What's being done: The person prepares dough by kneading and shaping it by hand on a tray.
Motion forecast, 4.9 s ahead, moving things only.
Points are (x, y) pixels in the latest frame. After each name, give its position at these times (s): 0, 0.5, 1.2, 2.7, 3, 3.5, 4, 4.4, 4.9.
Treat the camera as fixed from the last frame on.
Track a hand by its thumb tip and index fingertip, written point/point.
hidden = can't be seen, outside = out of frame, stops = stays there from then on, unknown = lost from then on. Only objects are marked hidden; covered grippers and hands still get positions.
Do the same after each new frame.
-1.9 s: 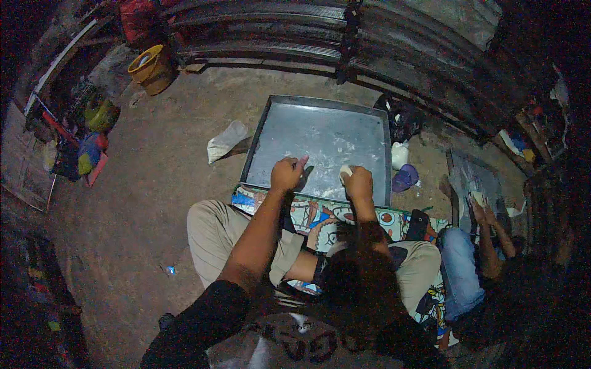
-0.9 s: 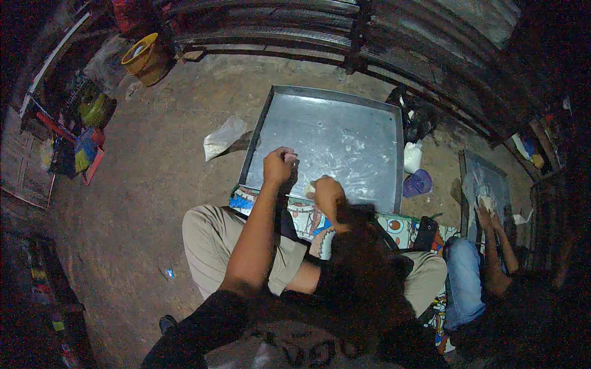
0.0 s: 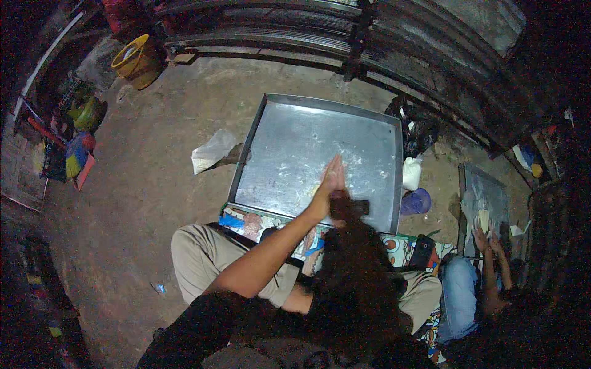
pale dough lump: (315, 191) (315, 191) hidden hidden (283, 199) (329, 165) (313, 173) (327, 165) (328, 181)
left hand: (328, 175)/(330, 159) (330, 178)/(349, 182) (279, 151)/(280, 156) (285, 162)/(282, 162) (286, 163)/(284, 164) (285, 163)/(284, 161) (284, 175)/(280, 168) (302, 166)/(303, 162) (296, 155)/(313, 160)
right hand: (339, 170)/(330, 164) (361, 157)/(352, 147) (305, 199)/(307, 195) (314, 188)/(323, 172) (287, 210)/(286, 196) (327, 167)/(335, 162) (318, 183)/(317, 176) (331, 167)/(334, 165) (345, 176)/(340, 166)

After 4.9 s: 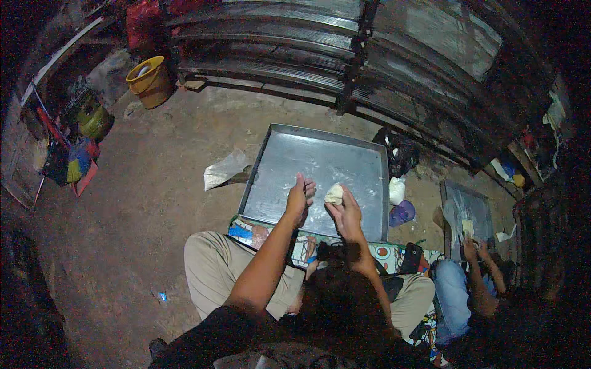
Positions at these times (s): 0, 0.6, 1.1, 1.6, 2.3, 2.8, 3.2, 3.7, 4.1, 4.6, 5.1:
pale dough lump: (334, 195) (310, 203) (342, 200) (322, 196) (317, 192) (347, 198) (334, 193) (315, 203) (318, 198) (320, 193) (328, 204)
left hand: (305, 176)/(318, 182) (307, 180)/(313, 192) (353, 209)/(343, 178) (322, 184)/(323, 182) (304, 172)/(315, 174) (304, 169)/(321, 162) (314, 176)/(329, 174) (294, 181)/(311, 188) (324, 193)/(339, 182) (332, 188)/(324, 177) (331, 187)/(332, 193)
right hand: (347, 194)/(342, 186) (344, 187)/(331, 187) (336, 186)/(335, 187) (333, 186)/(319, 185) (314, 200)/(322, 182) (361, 184)/(343, 188) (333, 195)/(338, 180) (335, 190)/(333, 193) (339, 185)/(331, 192) (335, 186)/(324, 186) (341, 182)/(328, 179)

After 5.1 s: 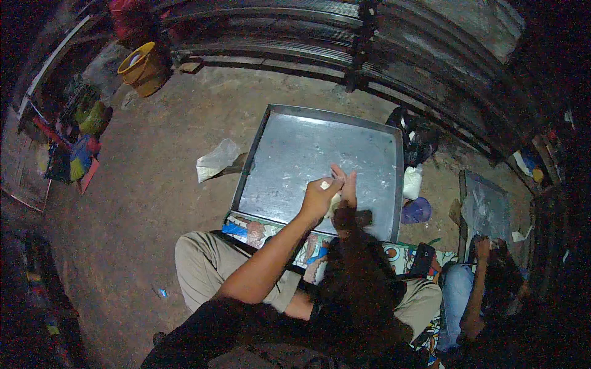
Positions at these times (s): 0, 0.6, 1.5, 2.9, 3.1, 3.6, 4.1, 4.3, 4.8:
pale dough lump: (331, 196) (325, 195) (285, 176) (283, 173) (274, 173) (303, 172) (310, 188) (316, 188) (317, 218)
left hand: (334, 179)/(336, 185) (311, 175)/(316, 174) (281, 153)/(284, 166) (286, 152)/(290, 166) (273, 152)/(274, 166) (313, 187)/(314, 171) (308, 191)/(311, 179) (317, 191)/(317, 182) (317, 223)/(332, 214)
right hand: (347, 171)/(333, 166) (334, 174)/(322, 190) (335, 183)/(339, 181) (329, 180)/(324, 179) (352, 176)/(351, 183) (354, 181)/(354, 189) (353, 185)/(357, 191) (353, 190)/(358, 195) (350, 191)/(356, 197)

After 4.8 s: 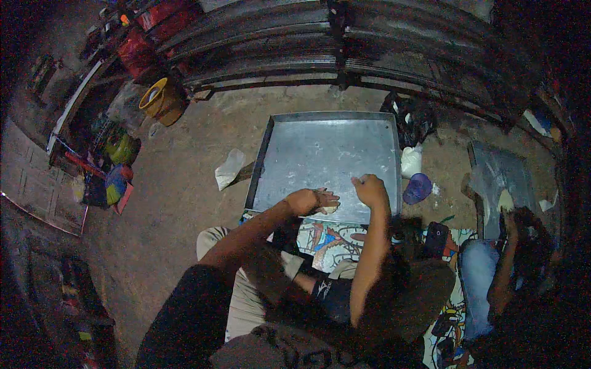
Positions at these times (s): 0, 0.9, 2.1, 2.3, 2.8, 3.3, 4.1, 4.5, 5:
pale dough lump: (327, 208) (338, 184) (351, 185) (304, 167) (358, 193) (370, 155) (363, 202) (353, 176) hidden
left hand: (328, 212)/(341, 202) (329, 195)/(338, 183) (345, 185)/(346, 179) (310, 170)/(308, 167) (360, 206)/(362, 186) (374, 158)/(371, 157) (359, 210)/(370, 194) (351, 180)/(347, 177) (357, 214)/(372, 194)
right hand: (355, 179)/(364, 184) (359, 181)/(369, 185) (364, 182)/(373, 188) (364, 180)/(373, 184) (369, 179)/(380, 185) (406, 169)/(409, 176) (396, 167)/(402, 171) (391, 169)/(400, 174) (388, 169)/(395, 175)

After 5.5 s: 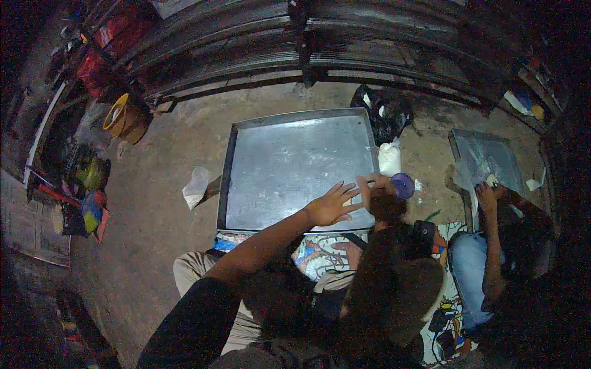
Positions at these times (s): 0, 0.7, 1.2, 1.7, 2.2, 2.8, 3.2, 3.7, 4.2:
pale dough lump: hidden hidden (332, 201) (327, 206) (321, 211) (322, 195) (324, 182) (349, 190) (309, 211)
left hand: (349, 219)/(361, 205) (293, 154)/(288, 150) (334, 221)/(346, 204) (315, 219)/(324, 205) (317, 215)/(319, 209) (309, 202)/(313, 186) (271, 190)/(273, 200) (275, 192)/(279, 194) (266, 193)/(263, 189)
right hand: (358, 181)/(362, 179) (357, 181)/(363, 184) (352, 192)/(357, 189) (334, 225)/(335, 225) (345, 203)/(348, 199) (323, 186)/(331, 187) (323, 192)/(324, 177) (341, 198)/(353, 188) (306, 219)/(305, 208)

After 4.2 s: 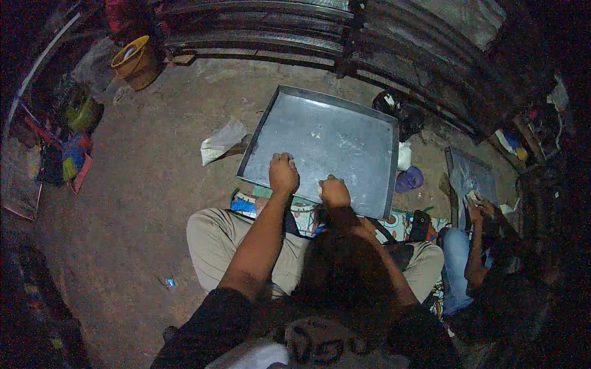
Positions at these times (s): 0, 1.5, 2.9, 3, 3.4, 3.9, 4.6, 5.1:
pale dough lump: (321, 186) (358, 167) (342, 163) (345, 156) (328, 156) (316, 183) (347, 166) (343, 172)
left hand: (289, 161)/(285, 157) (293, 170)/(298, 164) (293, 162)/(296, 160) (298, 159)/(300, 157) (295, 157)/(295, 156) (301, 163)/(300, 162) (301, 159)/(301, 160) (318, 151)/(322, 152)
right hand: (318, 193)/(318, 183) (356, 170)/(369, 162) (337, 153)/(339, 151) (350, 144)/(353, 145) (325, 161)/(327, 150) (320, 198)/(313, 185) (352, 164)/(346, 163) (354, 148)/(338, 159)

